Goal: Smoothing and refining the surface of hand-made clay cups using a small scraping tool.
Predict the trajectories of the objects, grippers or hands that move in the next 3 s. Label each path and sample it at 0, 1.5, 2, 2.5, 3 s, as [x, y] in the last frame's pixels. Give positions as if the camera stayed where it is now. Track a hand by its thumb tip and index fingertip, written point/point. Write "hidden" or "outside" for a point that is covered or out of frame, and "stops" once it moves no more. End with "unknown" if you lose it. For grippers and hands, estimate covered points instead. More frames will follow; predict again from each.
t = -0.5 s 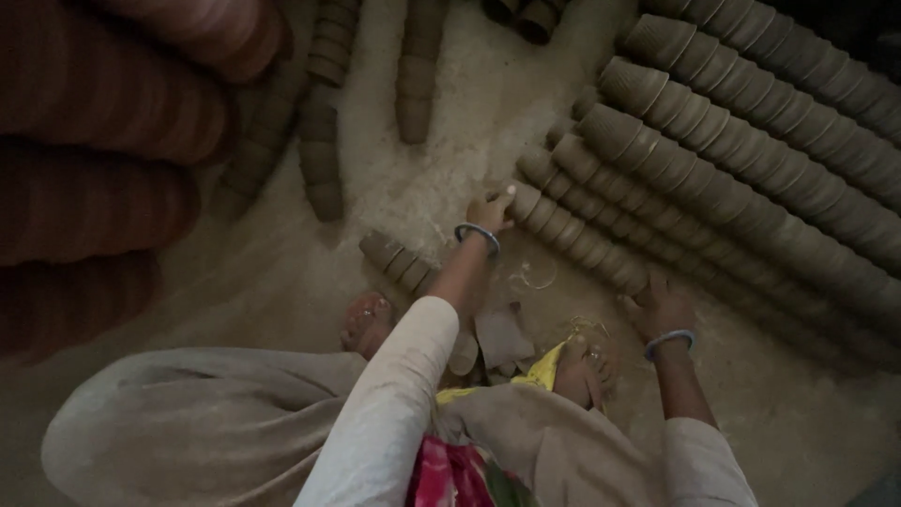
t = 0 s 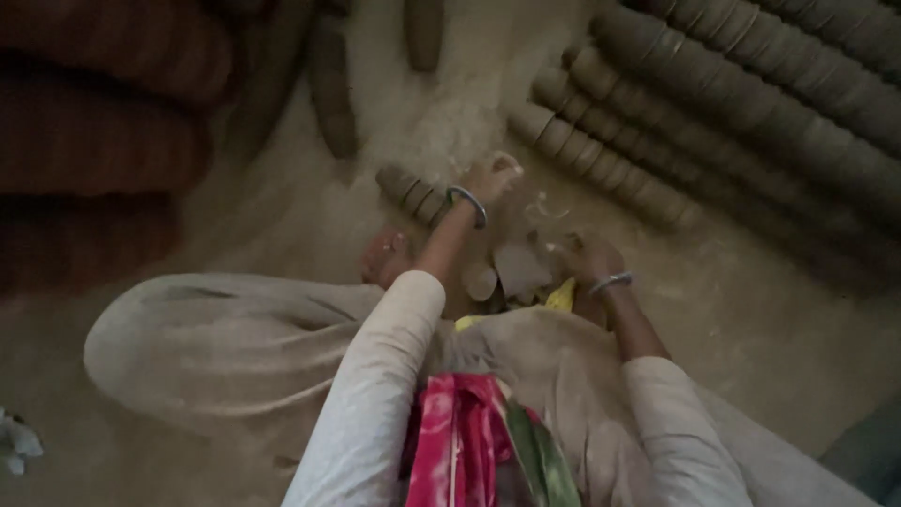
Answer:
left hand: [519, 171]/[516, 166] [561, 251]/[561, 247] [558, 244]/[556, 237] [566, 260]/[556, 258] [531, 216]/[540, 218]
right hand: [557, 249]/[574, 235] [562, 267]/[566, 246] [568, 269]/[576, 253] [565, 271]/[565, 263] [531, 277]/[541, 255]

